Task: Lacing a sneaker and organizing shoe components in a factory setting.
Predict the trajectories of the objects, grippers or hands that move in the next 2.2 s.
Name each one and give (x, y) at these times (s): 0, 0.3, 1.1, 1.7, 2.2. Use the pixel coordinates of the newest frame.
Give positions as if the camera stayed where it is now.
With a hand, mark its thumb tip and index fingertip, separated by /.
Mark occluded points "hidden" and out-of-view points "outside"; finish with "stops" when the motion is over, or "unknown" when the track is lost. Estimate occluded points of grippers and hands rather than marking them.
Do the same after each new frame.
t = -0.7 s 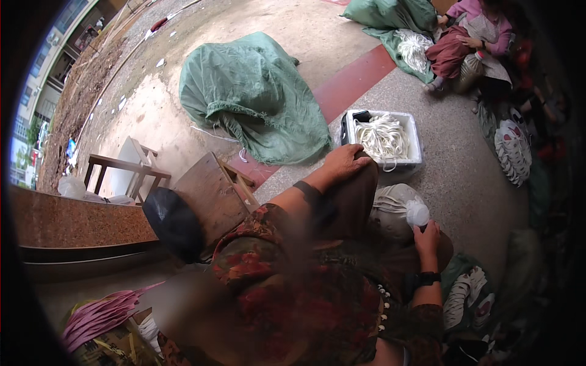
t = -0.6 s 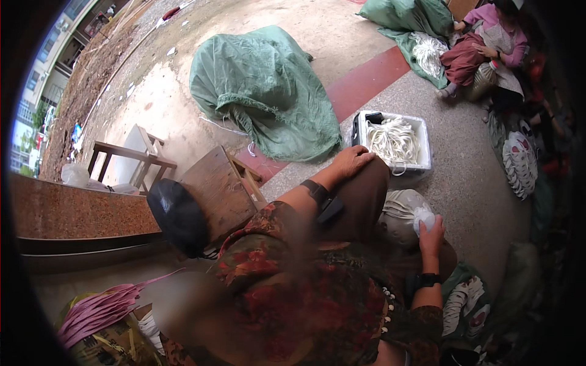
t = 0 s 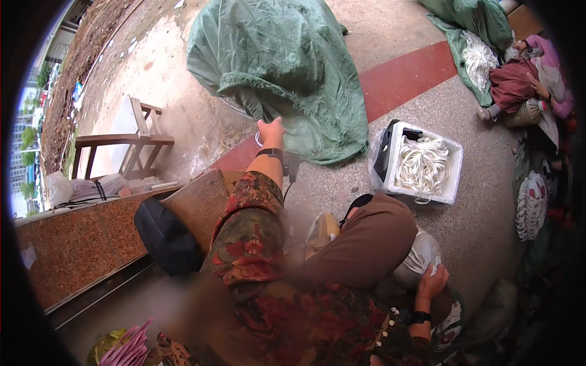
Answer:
large green woven sack: (277, 71) (277, 71) (278, 56) (314, 113) (299, 107)
left hand: (280, 118)/(263, 121) (250, 106)/(235, 116) (251, 82)/(253, 84) (314, 248)/(310, 240) (305, 249)/(302, 244)
right hand: (432, 265)/(439, 266) (433, 271)/(439, 270) (423, 265)/(435, 263) (422, 261)/(434, 253) (348, 185)/(345, 188)

